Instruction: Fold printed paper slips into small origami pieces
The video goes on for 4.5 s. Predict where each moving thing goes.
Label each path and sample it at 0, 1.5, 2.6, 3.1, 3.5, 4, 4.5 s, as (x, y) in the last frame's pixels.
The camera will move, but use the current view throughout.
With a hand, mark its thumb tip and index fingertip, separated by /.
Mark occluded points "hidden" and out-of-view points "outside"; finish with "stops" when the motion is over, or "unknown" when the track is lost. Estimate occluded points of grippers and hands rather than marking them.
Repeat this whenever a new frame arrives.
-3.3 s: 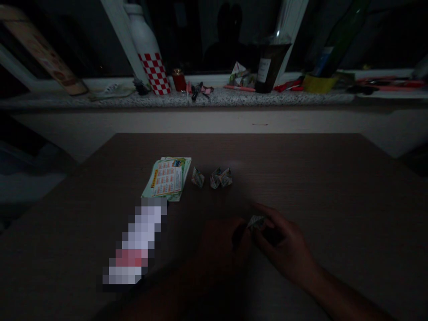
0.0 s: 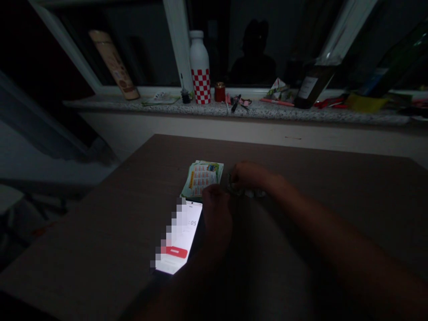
green and white printed paper slip: (203, 182) (206, 178) (295, 232) (288, 239) (289, 241) stops
left hand: (224, 195)/(220, 188) (206, 189)/(203, 194) (292, 233)/(288, 230) (279, 225)/(276, 228) (279, 226)/(278, 230) stops
right hand: (237, 186)/(237, 188) (216, 187)/(217, 188) (303, 236)/(292, 217) (296, 236)/(287, 215) (295, 236)/(288, 213) stops

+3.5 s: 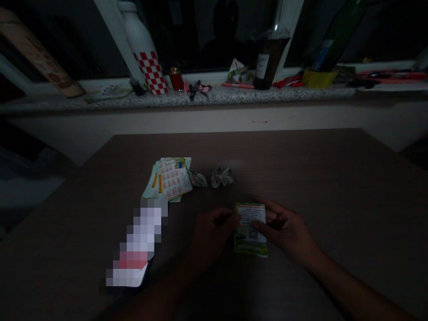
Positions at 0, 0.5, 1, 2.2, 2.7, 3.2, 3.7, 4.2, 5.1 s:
green and white printed paper slip: (251, 228) (251, 229) (251, 229) (251, 226) (251, 226) (250, 226) (246, 226) (239, 225) (242, 226)
left hand: (240, 216)/(240, 219) (240, 216)/(241, 220) (239, 216)/(242, 219) (238, 215)/(239, 218) (238, 215)/(239, 219) (237, 214)/(239, 219) (234, 211)/(236, 215) (228, 211)/(227, 216) (235, 228)/(241, 230)

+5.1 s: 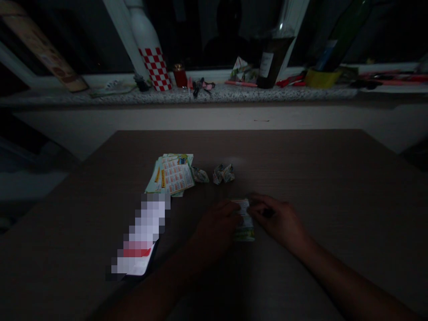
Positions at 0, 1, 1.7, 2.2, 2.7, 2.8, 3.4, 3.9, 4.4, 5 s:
green and white printed paper slip: (243, 220) (243, 221) (246, 216) (254, 223) (259, 231) (259, 231) (259, 234) (257, 231) (250, 226) (243, 226)
left hand: (236, 222)/(242, 224) (235, 223)/(243, 223) (237, 209)/(237, 202) (243, 216)/(245, 220) (249, 220)/(250, 227) (249, 220)/(251, 227) (250, 220)/(252, 228) (246, 219)/(247, 228) (239, 213)/(241, 221) (232, 210)/(231, 220)
right hand: (252, 211)/(247, 201) (256, 236)/(250, 194) (257, 213)/(261, 199) (256, 212)/(256, 204) (253, 212)/(253, 217) (254, 212)/(253, 217) (254, 212)/(254, 217) (254, 213)/(254, 218) (259, 210)/(261, 219) (263, 202)/(258, 202)

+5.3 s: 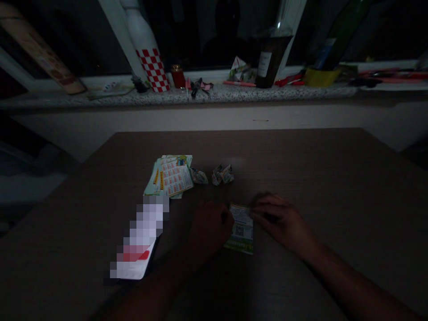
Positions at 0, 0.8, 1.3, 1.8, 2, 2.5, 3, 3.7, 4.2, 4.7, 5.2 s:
green and white printed paper slip: (240, 228) (242, 229) (243, 227) (244, 228) (244, 228) (243, 228) (242, 229) (254, 213) (250, 212) (251, 217) (252, 218)
left hand: (229, 213)/(227, 222) (230, 218)/(231, 215) (230, 218)/(232, 215) (230, 219)/(232, 214) (231, 218)/(232, 215) (231, 220)/(231, 215) (230, 217)/(230, 216) (233, 214)/(239, 211) (239, 217)/(232, 204) (240, 215)/(238, 213) (240, 218)/(233, 219)
right hand: (253, 214)/(250, 213) (251, 217)/(253, 222) (254, 204)/(256, 212) (254, 203)/(257, 209) (249, 214)/(249, 211) (256, 236)/(248, 211) (259, 252)/(251, 205) (267, 215)/(261, 212) (263, 215)/(264, 202) (264, 213)/(262, 202) (262, 226)/(257, 217)

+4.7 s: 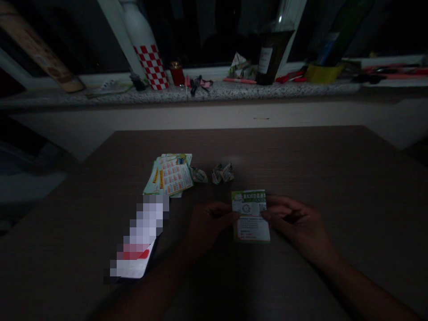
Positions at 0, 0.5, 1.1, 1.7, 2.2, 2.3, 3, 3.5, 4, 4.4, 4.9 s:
green and white printed paper slip: (251, 216) (252, 217) (250, 227) (251, 229) (251, 231) (250, 231) (246, 246) (247, 242) (246, 247) (252, 241) (250, 239)
left hand: (240, 214)/(238, 212) (240, 217)/(233, 218) (239, 221)/(241, 213) (244, 221)/(245, 224) (243, 224)/(248, 223) (243, 224)/(248, 223) (250, 232)/(247, 227) (251, 237)/(246, 235) (255, 244)/(248, 240) (251, 252)/(248, 229) (246, 230)/(247, 231)
right hand: (265, 212)/(262, 201) (263, 225)/(257, 216) (262, 228)/(261, 232) (259, 224)/(256, 215) (258, 226)/(257, 220) (258, 226)/(257, 220) (252, 245)/(245, 233) (255, 247)/(244, 241) (252, 251)/(249, 251) (262, 231)/(257, 230) (260, 230)/(255, 225)

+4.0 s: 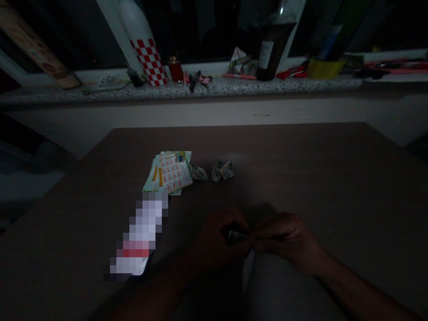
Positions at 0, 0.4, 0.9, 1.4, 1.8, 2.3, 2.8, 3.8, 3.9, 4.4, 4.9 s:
green and white printed paper slip: (245, 244) (252, 238) (250, 236) (250, 232) (249, 232) (248, 228) (246, 228) (245, 224) (244, 224) (245, 223) (245, 220)
left hand: (254, 241)/(248, 237) (250, 249)/(247, 226) (245, 227)/(247, 228) (244, 226)/(247, 229) (245, 226)/(247, 227) (244, 227)/(250, 224) (243, 225)/(249, 223) (240, 217)/(243, 216) (239, 216)/(243, 216) (239, 216)/(242, 216) (237, 212)/(240, 214)
right hand: (251, 248)/(249, 248) (261, 228)/(256, 227) (259, 228)/(254, 222) (259, 227)/(253, 224) (258, 228)/(253, 223) (260, 228)/(255, 225) (261, 224)/(258, 224) (259, 220)/(257, 224) (258, 219)/(256, 224) stops

